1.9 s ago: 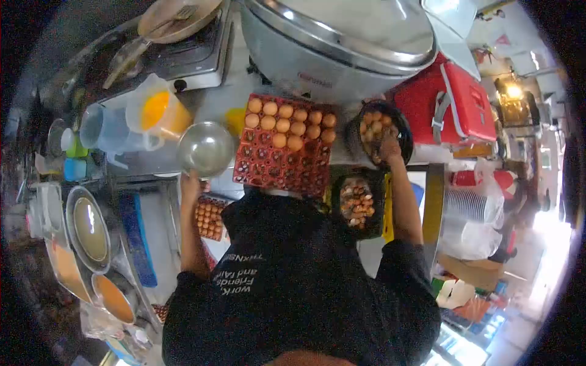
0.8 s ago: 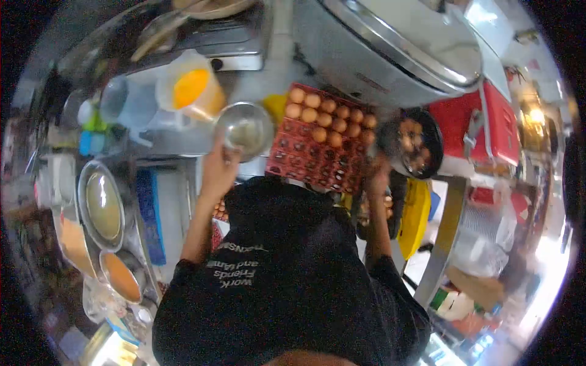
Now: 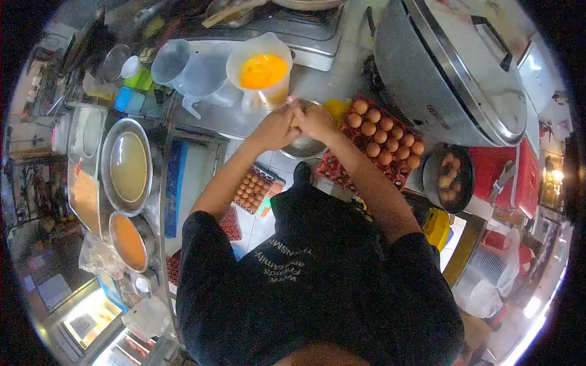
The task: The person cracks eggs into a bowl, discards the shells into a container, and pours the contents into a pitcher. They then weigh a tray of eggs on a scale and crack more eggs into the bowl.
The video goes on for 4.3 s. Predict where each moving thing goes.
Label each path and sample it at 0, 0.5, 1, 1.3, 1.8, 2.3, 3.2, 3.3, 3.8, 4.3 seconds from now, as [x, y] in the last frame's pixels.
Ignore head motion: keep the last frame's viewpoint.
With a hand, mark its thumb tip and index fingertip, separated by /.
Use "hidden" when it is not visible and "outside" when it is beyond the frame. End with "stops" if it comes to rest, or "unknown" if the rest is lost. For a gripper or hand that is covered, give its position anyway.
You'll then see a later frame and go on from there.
left hand: [301, 130]/[299, 110] [298, 131]/[298, 114] [298, 129]/[295, 117] [297, 133]/[295, 120] [292, 134]/[295, 124] [295, 127]/[296, 115] [447, 194]/[452, 185] [446, 192]/[449, 183] [443, 185]/[453, 175] [470, 189]/[460, 180]
right hand: [289, 100]/[299, 119] [289, 105]/[297, 135] [291, 104]/[292, 137] [287, 110]/[294, 135] [284, 125]/[295, 118] [290, 125]/[298, 106] [402, 270]/[416, 271] [389, 273]/[402, 274] [422, 261]/[431, 262] [464, 228]/[474, 227]

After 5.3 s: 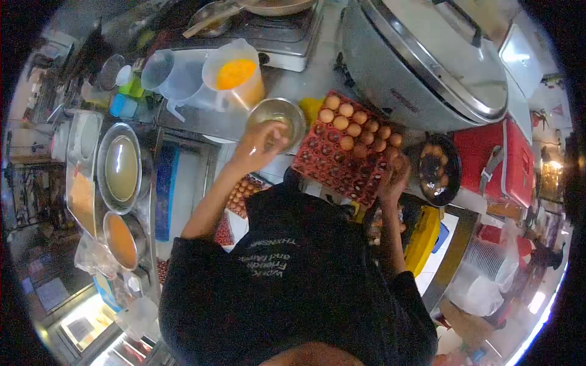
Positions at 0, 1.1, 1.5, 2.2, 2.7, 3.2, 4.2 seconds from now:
brown egg: [392, 160] [401, 213] hidden hidden hidden hidden hidden
brown egg: hidden hidden hidden hidden [447, 185] [390, 178] [269, 120]
left hand: [287, 142]/[286, 127] [372, 163]/[378, 151] [436, 179]/[443, 171] [453, 172]/[450, 166] [444, 160]/[441, 164] [442, 155]/[443, 156] [264, 126]/[261, 111]
right hand: [385, 163]/[391, 158] [383, 209]/[402, 199] [366, 270]/[381, 277] [452, 219]/[460, 213] [442, 183]/[446, 181] [384, 186]/[392, 176] [259, 107]/[276, 118]

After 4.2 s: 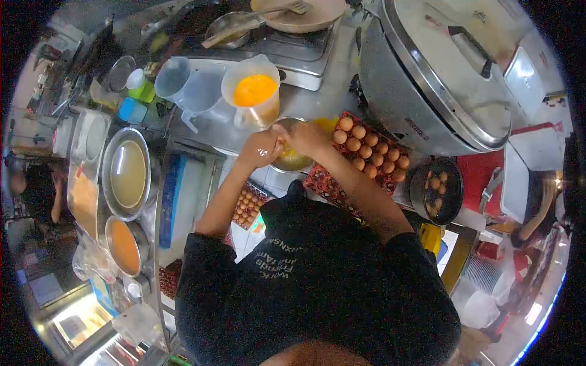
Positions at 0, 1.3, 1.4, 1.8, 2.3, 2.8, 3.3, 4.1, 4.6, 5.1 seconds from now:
brown egg: hidden hidden hidden hidden hidden hidden hidden [458, 207] [401, 181] [314, 147]
left hand: [281, 145]/[279, 129] [376, 196]/[374, 186] [361, 193]/[360, 180] [311, 163]/[306, 141] [318, 152]/[322, 130] [438, 211]/[446, 202] [420, 187]/[432, 176] [455, 190]/[452, 182] [448, 188]/[451, 185] [315, 159]/[313, 136]
right hand: [278, 126]/[292, 137] [393, 201]/[399, 193] [390, 200]/[396, 189] [309, 134]/[304, 147] [309, 150]/[312, 141] [383, 276]/[401, 273] [394, 278]/[401, 277] [454, 206]/[464, 201] [398, 204]/[405, 196] [321, 129]/[309, 144]

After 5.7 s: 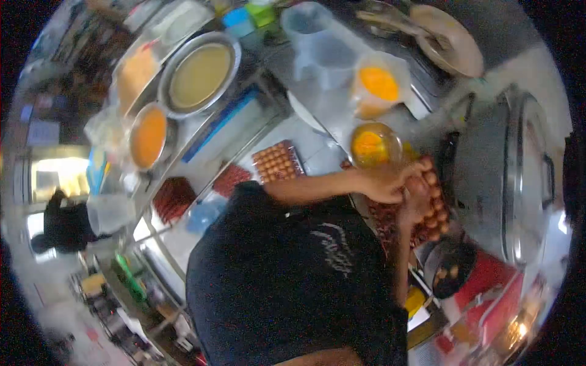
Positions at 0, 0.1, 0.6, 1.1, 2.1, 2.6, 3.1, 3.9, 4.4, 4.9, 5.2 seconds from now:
brown egg: [414, 186] [425, 235] hidden hidden hidden hidden hidden hidden hidden hidden hidden
brown egg: hidden hidden [414, 271] [428, 253] [376, 138] [432, 261] hidden hidden hidden hidden hidden
brown egg: hidden hidden hidden hidden hidden hidden hidden hidden [455, 295] [438, 250] [420, 215]
brown egg: hidden hidden hidden hidden hidden hidden hidden hidden [456, 267] [436, 251] hidden
left hand: [403, 194]/[417, 181] [413, 207]/[428, 188] [420, 272]/[431, 254] [414, 229]/[420, 213] [375, 141]/[382, 130] [440, 233]/[455, 212] [442, 272]/[444, 263] [435, 268]/[437, 260] [468, 268]/[464, 270] [455, 251]/[450, 250] [390, 216]/[402, 203]
right hand: [406, 193]/[411, 184] [418, 234]/[425, 224] [419, 277]/[422, 266] [421, 246]/[432, 241] [380, 130]/[380, 135] [430, 251]/[436, 249] [356, 307]/[365, 314] [418, 320]/[423, 318] [452, 291]/[462, 295] [411, 258]/[423, 252] [430, 242]/[429, 230]

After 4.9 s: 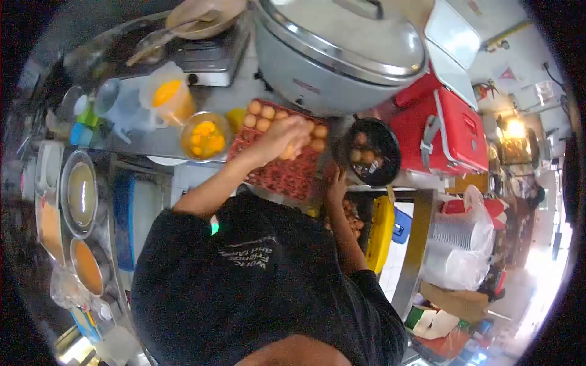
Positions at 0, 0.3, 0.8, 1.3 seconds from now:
brown egg: [320, 151] [270, 143] [196, 135] [227, 121]
left hand: [306, 133]/[303, 137] [231, 167]/[233, 149] [195, 143]/[190, 131] [205, 126]/[203, 102]
right hand: [330, 180]/[334, 166] [294, 151]/[293, 145] [188, 120]/[202, 131] [229, 116]/[228, 115]

